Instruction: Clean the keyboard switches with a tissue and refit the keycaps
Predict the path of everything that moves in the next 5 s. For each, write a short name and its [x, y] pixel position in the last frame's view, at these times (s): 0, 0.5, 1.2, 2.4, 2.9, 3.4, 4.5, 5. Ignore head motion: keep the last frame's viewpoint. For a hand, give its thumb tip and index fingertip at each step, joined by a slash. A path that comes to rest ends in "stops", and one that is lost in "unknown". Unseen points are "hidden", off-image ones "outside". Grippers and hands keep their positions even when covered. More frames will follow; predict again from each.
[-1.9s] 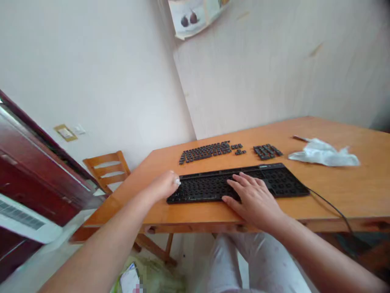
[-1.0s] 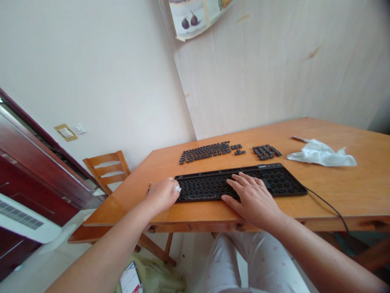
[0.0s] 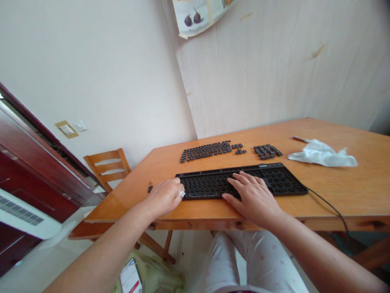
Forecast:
small crumpled white tissue: [182, 194] [176, 181] [182, 178] [185, 184] [185, 187] [187, 186] [183, 175] [183, 175]
left hand: [178, 196]/[180, 199] [179, 183]/[179, 186] [180, 182]/[181, 184] [182, 186]/[183, 188] [183, 190]/[184, 190] [184, 189]/[185, 192] [185, 178]/[184, 181] [184, 178]/[183, 181]

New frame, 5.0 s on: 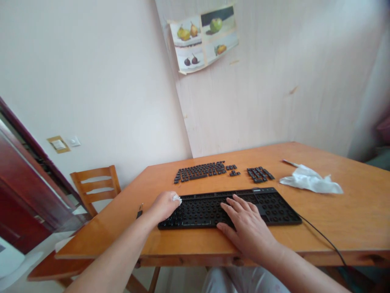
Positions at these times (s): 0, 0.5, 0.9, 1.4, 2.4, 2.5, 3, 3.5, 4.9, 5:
small crumpled white tissue: [177, 199] [175, 192] [172, 189] [172, 188] [174, 188] [175, 189] [176, 189] [177, 191] [179, 194] [179, 189]
left hand: [178, 202]/[177, 205] [177, 194]/[176, 198] [174, 191]/[173, 195] [174, 190]/[173, 193] [174, 192]/[176, 192] [176, 191]/[177, 193] [176, 192]/[179, 193] [175, 195]/[178, 196] [178, 198]/[182, 198] [180, 191]/[183, 192]
right hand: [221, 223]/[222, 205] [213, 211]/[214, 198] [206, 205]/[209, 193] [207, 204]/[208, 195] [210, 206]/[209, 195] stops

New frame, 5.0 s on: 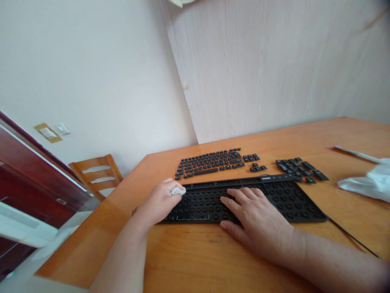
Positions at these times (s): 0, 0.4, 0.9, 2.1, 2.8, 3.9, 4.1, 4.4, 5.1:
small crumpled white tissue: [179, 191] [182, 190] [181, 193] [183, 196] [183, 206] [185, 192] [186, 192] [185, 191] [189, 194]
left hand: [180, 195]/[184, 195] [184, 192]/[186, 192] [186, 194]/[186, 197] [183, 198]/[189, 200] [180, 208]/[187, 212] [185, 195]/[190, 193] [186, 194]/[190, 193] [185, 196]/[189, 192] [191, 195]/[192, 197]

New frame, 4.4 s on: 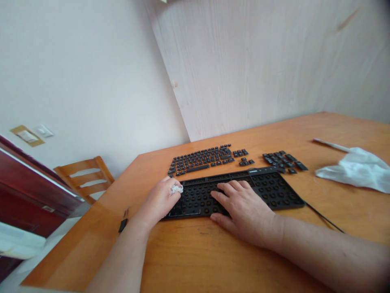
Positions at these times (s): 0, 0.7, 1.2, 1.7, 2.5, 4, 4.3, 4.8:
small crumpled white tissue: [177, 189] [181, 191] [181, 196] [182, 202] [178, 187] [182, 185] [185, 188] [185, 192]
left hand: [177, 193]/[181, 190] [183, 192]/[184, 194] [181, 199]/[186, 200] [180, 206]/[185, 207] [183, 188]/[183, 190] [184, 189]/[185, 192] [186, 191]/[185, 195] [186, 196]/[185, 201]

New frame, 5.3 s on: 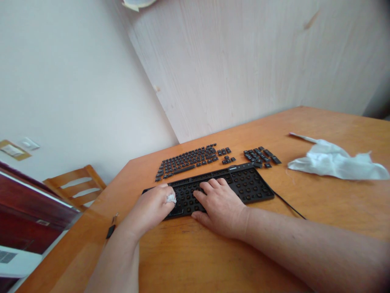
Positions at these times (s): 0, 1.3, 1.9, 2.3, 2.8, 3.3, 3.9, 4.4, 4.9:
small crumpled white tissue: [171, 199] [170, 199] [171, 186] [172, 189] [172, 188] [172, 188] [174, 187] stops
left hand: [170, 202]/[171, 206] [173, 203]/[175, 203] [175, 187]/[177, 187] [175, 191]/[177, 190] [173, 189]/[176, 190] [174, 191]/[179, 190] [175, 190]/[179, 186] [174, 191]/[177, 193] [177, 190]/[180, 191]

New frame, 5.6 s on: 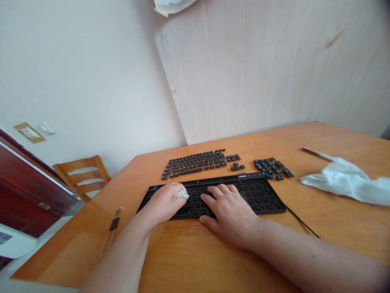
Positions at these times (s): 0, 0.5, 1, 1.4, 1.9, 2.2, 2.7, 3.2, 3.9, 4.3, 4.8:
small crumpled white tissue: [183, 195] [183, 195] [184, 200] [184, 201] [186, 206] [186, 207] [179, 190] [190, 195] [213, 195] [213, 197] [216, 202]
left hand: [185, 197]/[186, 200] [183, 199]/[186, 200] [185, 204]/[189, 205] [186, 205]/[189, 206] [186, 210]/[191, 214] [185, 213]/[189, 215] [186, 183]/[185, 183] [189, 175]/[199, 180] [196, 180]/[203, 180] [197, 186]/[197, 188] [208, 196]/[210, 193]
right hand: [200, 218]/[202, 199] [201, 217]/[202, 199] [201, 218]/[202, 200] [201, 218]/[202, 200] [201, 218]/[202, 199] [202, 217]/[202, 200] [201, 215]/[201, 196] [200, 210]/[199, 179] [210, 188]/[207, 183] [213, 192]/[208, 185] [212, 190]/[210, 191]

